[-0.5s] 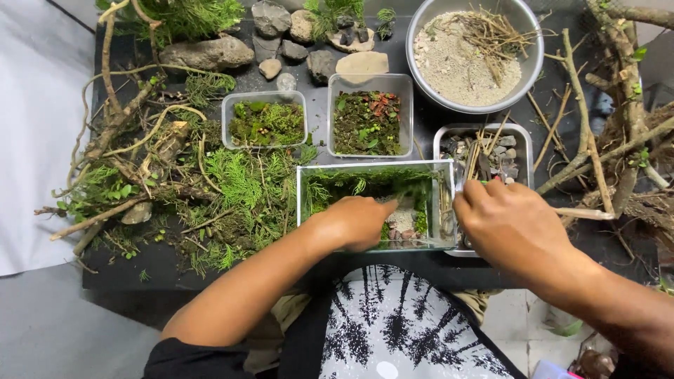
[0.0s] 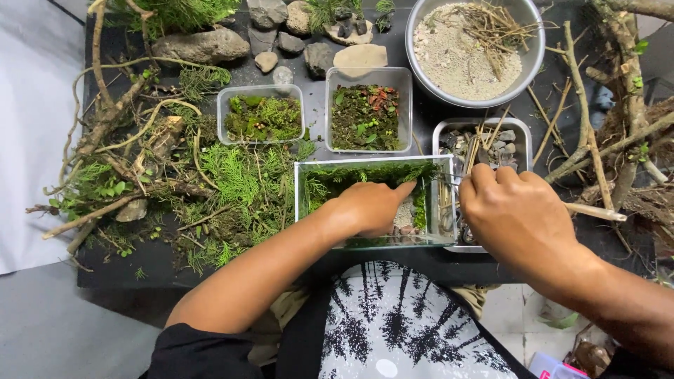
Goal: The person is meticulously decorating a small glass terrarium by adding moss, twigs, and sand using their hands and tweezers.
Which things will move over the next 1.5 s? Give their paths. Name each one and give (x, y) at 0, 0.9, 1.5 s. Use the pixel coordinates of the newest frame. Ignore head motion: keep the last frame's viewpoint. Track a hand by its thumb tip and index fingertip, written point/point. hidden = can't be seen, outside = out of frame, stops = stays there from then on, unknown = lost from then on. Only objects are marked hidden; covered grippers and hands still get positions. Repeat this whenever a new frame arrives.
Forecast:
long metal tweezers: (572, 207) (471, 150) (309, 93)
left hand: (370, 212)/(413, 180) (385, 237)/(387, 244) (375, 229)/(383, 219)
right hand: (483, 193)/(484, 193) (480, 172)/(473, 142) (317, 103)/(310, 94)

